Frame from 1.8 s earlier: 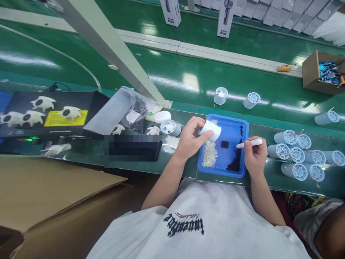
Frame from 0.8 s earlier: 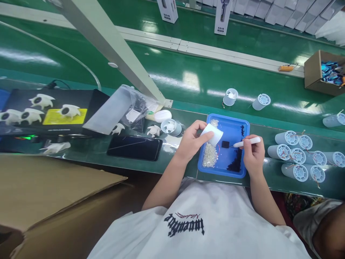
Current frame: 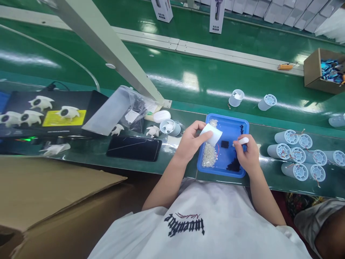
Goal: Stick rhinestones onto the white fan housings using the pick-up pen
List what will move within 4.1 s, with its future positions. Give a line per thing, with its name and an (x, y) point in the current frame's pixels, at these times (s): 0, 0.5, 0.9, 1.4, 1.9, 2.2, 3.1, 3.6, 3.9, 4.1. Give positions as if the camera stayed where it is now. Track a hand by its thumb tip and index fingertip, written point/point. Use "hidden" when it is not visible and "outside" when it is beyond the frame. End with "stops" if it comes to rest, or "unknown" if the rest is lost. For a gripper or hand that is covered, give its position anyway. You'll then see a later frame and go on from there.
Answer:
white pick-up pen: (241, 142) (246, 147) (247, 150) (242, 146) (228, 174) (235, 142) (235, 151) (243, 141) (242, 141) (240, 141)
white cylindrical fan housing: (211, 135) (211, 128) (216, 130) (220, 129) (241, 156) (234, 117) (242, 100) stops
white cylindrical fan housing: (236, 98) (236, 98) (236, 98) (236, 98) (236, 98) (236, 98) (271, 101) (218, 99) (199, 115) (199, 117)
left hand: (214, 132)/(205, 134) (210, 122)/(206, 123) (215, 123)/(212, 124) (224, 122)/(213, 128) (224, 140)/(212, 156) (241, 113)/(230, 105) (268, 103)/(268, 103) (219, 88)/(205, 100) (195, 106)/(186, 115) (198, 108)/(188, 116)
right hand: (236, 140)/(238, 142) (244, 150)/(249, 145) (244, 153)/(250, 148) (238, 149)/(240, 148) (229, 178)/(218, 178) (235, 149)/(228, 146) (230, 150)/(231, 152) (240, 138)/(240, 141) (238, 138)/(238, 142) (234, 139)/(236, 142)

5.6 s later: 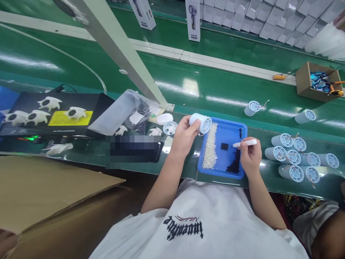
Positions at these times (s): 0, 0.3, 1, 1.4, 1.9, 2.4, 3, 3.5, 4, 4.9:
white pick-up pen: (245, 143) (241, 142) (243, 140) (229, 158) (244, 141) (242, 142) (229, 136) (231, 138) (234, 144) (241, 149)
white cylindrical fan housing: (201, 124) (203, 124) (204, 127) (204, 127) (203, 126) (202, 126) (196, 126) (197, 127) (211, 129) (220, 133)
left hand: (203, 119)/(197, 119) (204, 120)/(198, 121) (207, 123)/(201, 123) (207, 123)/(201, 123) (206, 123)/(199, 123) (205, 122)/(199, 123) (197, 122)/(192, 124) (196, 122)/(191, 124) (208, 126)/(203, 127) (216, 131)/(205, 131)
right hand: (242, 141)/(242, 141) (237, 140)/(238, 141) (239, 138)/(240, 139) (226, 159)/(225, 156) (243, 138)/(242, 141) (239, 140)/(239, 141) (225, 134)/(224, 137) (225, 138)/(224, 139) (234, 148)/(237, 142) (238, 154)/(240, 149)

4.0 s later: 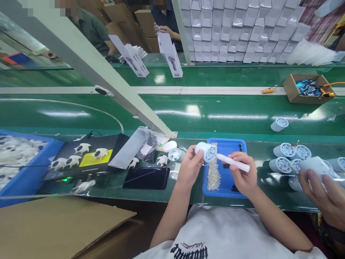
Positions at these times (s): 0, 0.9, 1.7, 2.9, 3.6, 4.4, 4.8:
white pick-up pen: (233, 162) (237, 167) (215, 178) (227, 162) (239, 155) (231, 165) (238, 164)
white cylindrical fan housing: (206, 152) (201, 154) (199, 164) (203, 138) (245, 122) stops
left hand: (204, 149)/(202, 150) (211, 153)/(204, 153) (194, 153)/(193, 168) (220, 136)/(204, 131) (202, 145)/(199, 135) (175, 154)/(166, 151) (169, 152)/(170, 149)
right hand: (233, 166)/(234, 159) (235, 172)/(236, 167) (217, 182)/(212, 184) (231, 168)/(223, 172) (239, 161)/(240, 158) (226, 165)/(227, 165) (233, 165)/(235, 166)

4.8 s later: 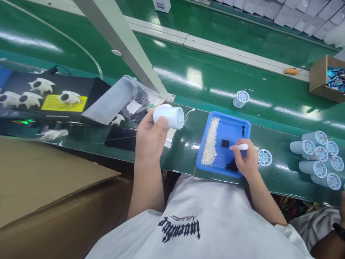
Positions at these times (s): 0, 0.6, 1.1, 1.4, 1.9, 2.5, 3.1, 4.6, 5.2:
white pick-up pen: (239, 147) (247, 148) (241, 148) (241, 150) (217, 156) (231, 156) (271, 171) hidden hidden
white cylindrical fan housing: (169, 117) (174, 115) (201, 126) (211, 130) (218, 138) (241, 130) hidden (279, 115) (279, 115)
white cylindrical fan housing: (264, 158) (264, 158) (264, 158) (264, 158) (264, 158) (264, 158) (264, 158) (329, 200) (340, 202)
left hand: (164, 115)/(165, 113) (163, 110)/(168, 111) (196, 119)/(196, 119) (209, 125)/(209, 125) (209, 120)/(200, 135) (237, 126)/(221, 120) (250, 121)/(250, 116) (314, 213)/outside (310, 216)/outside
right hand: (234, 147)/(235, 149) (243, 146)/(242, 147) (237, 149)/(239, 145) (239, 154)/(244, 149) (217, 159)/(213, 157) (231, 163)/(222, 158) (269, 170)/(268, 167) stops

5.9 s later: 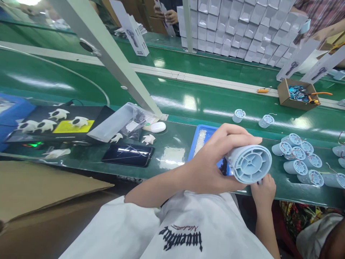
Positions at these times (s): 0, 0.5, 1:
white cylindrical fan housing: (249, 163) (244, 170) (240, 173)
left hand: (254, 190)/(270, 144) (251, 197)/(263, 152) (252, 198)/(260, 155)
right hand: (255, 173)/(255, 171) (250, 174)/(249, 170) (244, 173)/(245, 169)

